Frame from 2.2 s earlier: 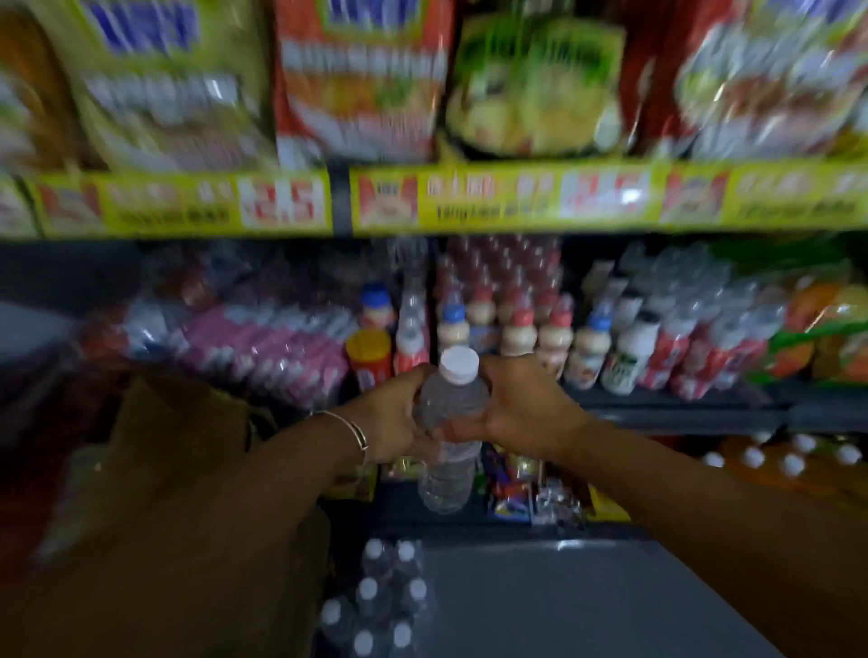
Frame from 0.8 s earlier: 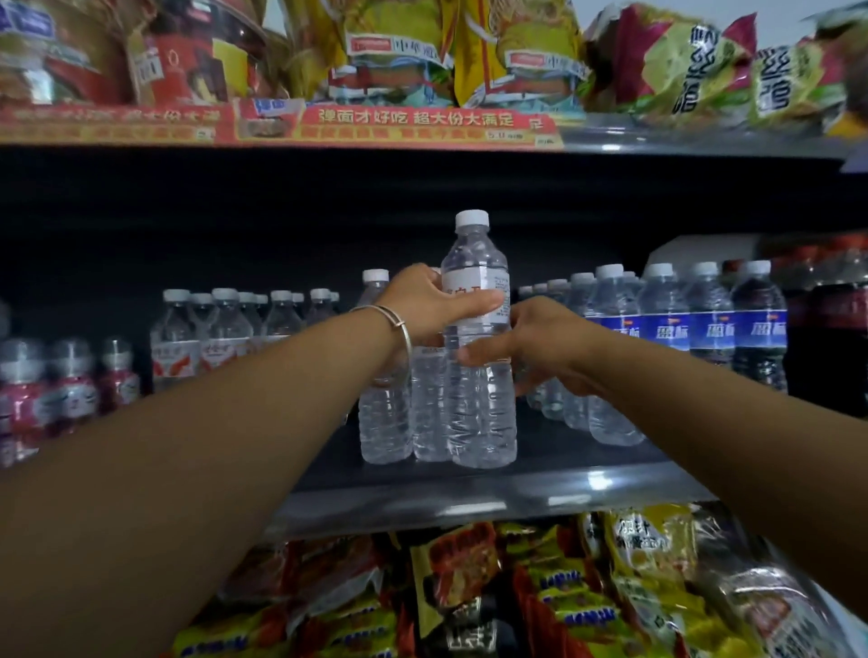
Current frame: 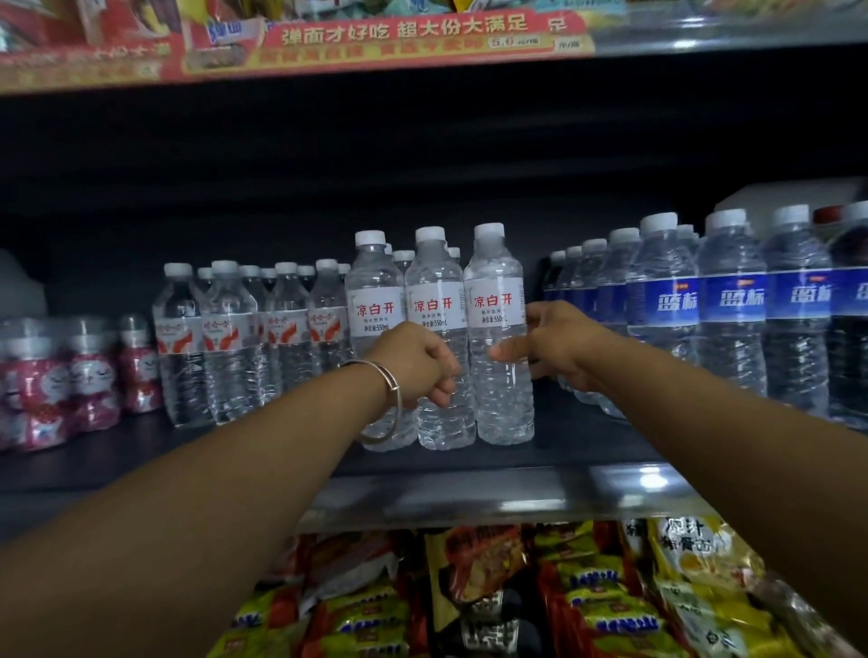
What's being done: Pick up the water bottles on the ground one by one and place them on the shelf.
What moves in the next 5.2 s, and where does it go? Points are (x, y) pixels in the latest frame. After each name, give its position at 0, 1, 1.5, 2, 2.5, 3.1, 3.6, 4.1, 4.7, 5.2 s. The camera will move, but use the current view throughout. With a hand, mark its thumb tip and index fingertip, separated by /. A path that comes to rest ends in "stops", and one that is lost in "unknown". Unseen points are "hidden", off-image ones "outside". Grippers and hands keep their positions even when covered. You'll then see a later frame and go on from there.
water bottle with white label: (498, 336) (520, 314) stops
water bottle with red and white label: outside outside outside outside outside outside outside (125, 392) (195, 338) (211, 348)
left hand: (451, 366)/(458, 376) outside/(427, 635) outside outside outside outside outside (91, 376)/(150, 369) (212, 371)/(216, 349) (221, 377)/(224, 356)
right hand: (486, 360)/(487, 333) outside/(439, 641) outside outside outside outside outside (106, 282)/(167, 295) (175, 272)/(222, 287) (215, 374)/(230, 360)

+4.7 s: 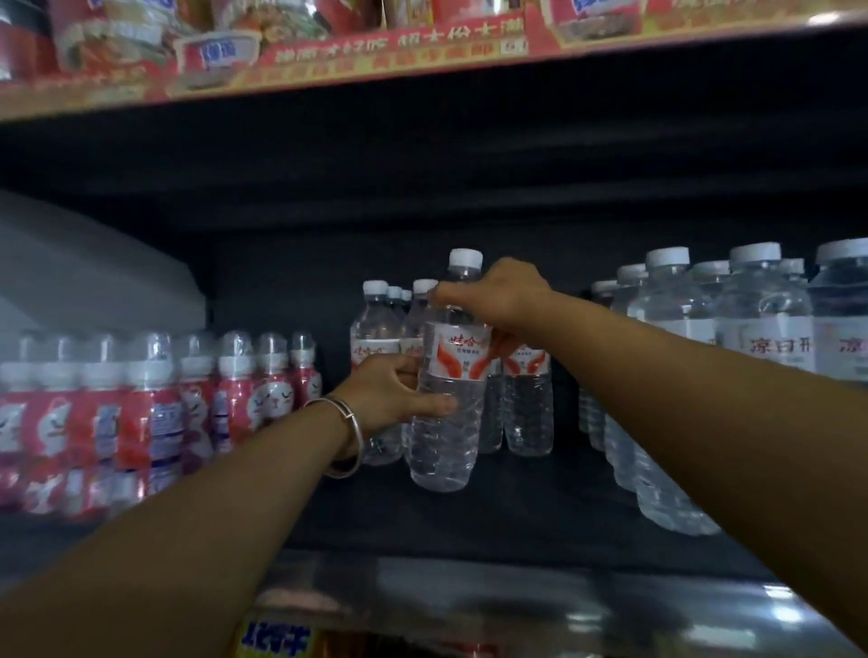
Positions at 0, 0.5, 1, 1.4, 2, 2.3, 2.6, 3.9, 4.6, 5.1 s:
water bottle with red and white label: (452, 370) (450, 380) (489, 374) (481, 371) (480, 369) (477, 366) (469, 361) stops
left hand: (459, 409)/(450, 381) (445, 414)/(435, 388) (428, 427)/(429, 406) (412, 411)/(410, 375) (411, 421)/(397, 345) (411, 436)/(405, 367) (459, 447)/(459, 396) outside outside outside
right hand: (423, 292)/(461, 310) (442, 410)/(443, 393) (474, 404)/(480, 388) (461, 403)/(478, 386) (460, 400)/(477, 387) (465, 399)/(488, 393) (515, 429)/(515, 387) outside outside unknown

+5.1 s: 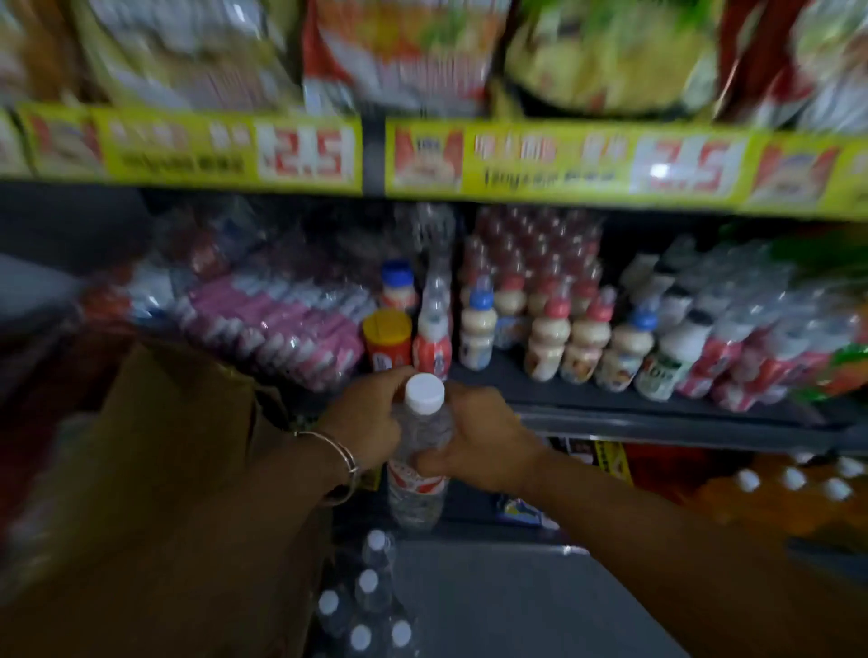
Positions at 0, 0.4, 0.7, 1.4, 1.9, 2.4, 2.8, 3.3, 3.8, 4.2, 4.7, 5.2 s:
water bottle with red and white label: (420, 454) outside hidden hidden hidden outside outside hidden hidden hidden hidden hidden
water bottle with red and white label: (400, 642) (400, 642) (400, 642) (400, 642) (400, 642) (400, 642) (400, 642) (400, 642) (400, 642) (400, 642) (400, 642) (408, 622)
left hand: (432, 415)/(438, 380) outside unknown
right hand: (410, 455)/(419, 424) outside unknown

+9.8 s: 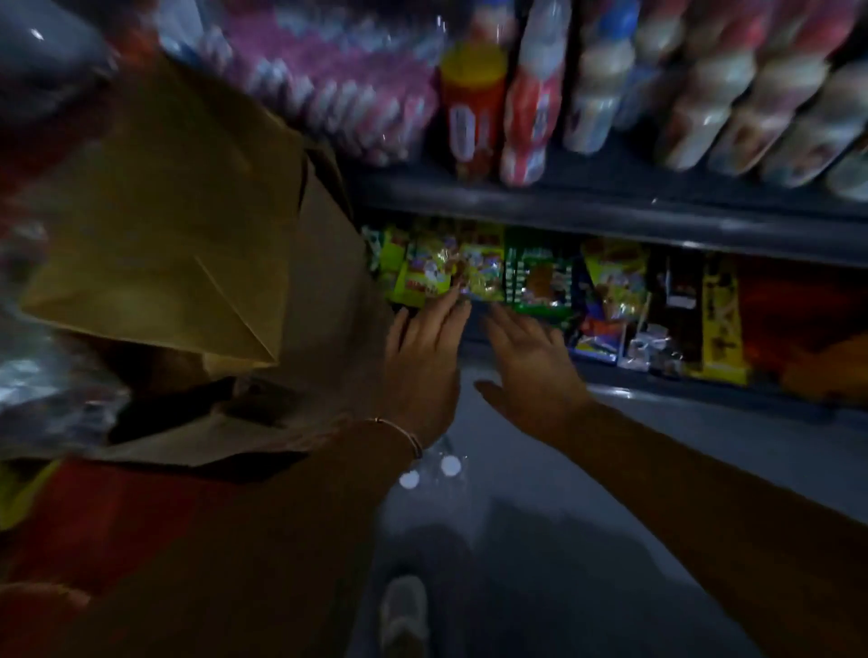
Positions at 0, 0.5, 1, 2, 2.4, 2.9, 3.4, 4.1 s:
water bottle with red and white label: (450, 471) (450, 471) (465, 446) hidden hidden hidden hidden hidden
left hand: (453, 372)/(463, 305) (436, 442)/(450, 408) (439, 425)/(457, 404) unknown
right hand: (472, 377)/(479, 303) (451, 499)/(451, 434) (457, 467)/(463, 429) unknown

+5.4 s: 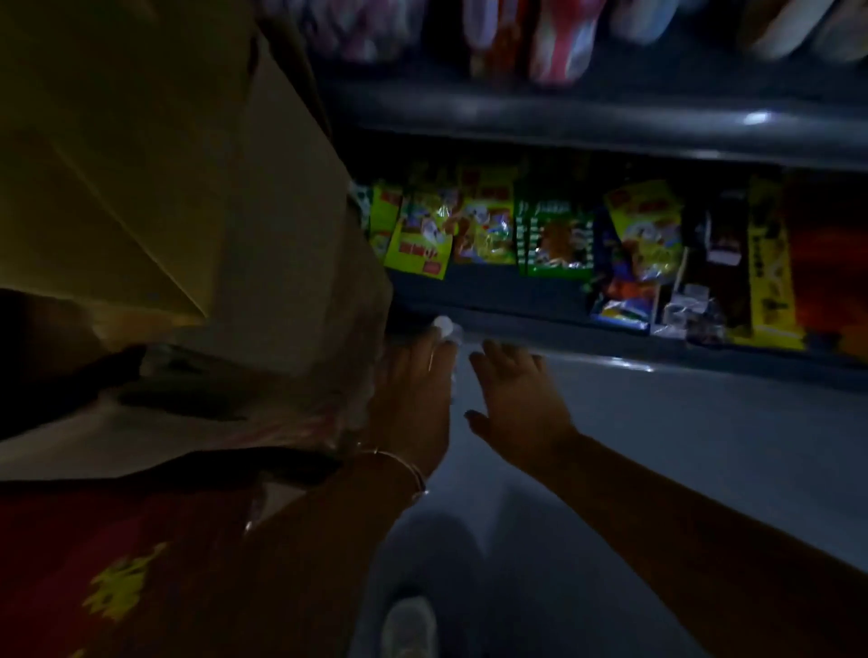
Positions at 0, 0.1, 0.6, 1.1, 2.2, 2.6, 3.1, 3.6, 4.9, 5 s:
water bottle with red and white label: hidden hidden (424, 420) (476, 349) hidden hidden hidden hidden hidden hidden
left hand: (434, 392)/(440, 341) (433, 438)/(434, 382) (411, 427)/(421, 396) (482, 350)/(463, 321) unknown
right hand: (464, 402)/(469, 342) (444, 426)/(454, 373) (418, 437)/(427, 401) (467, 374)/(483, 356) unknown

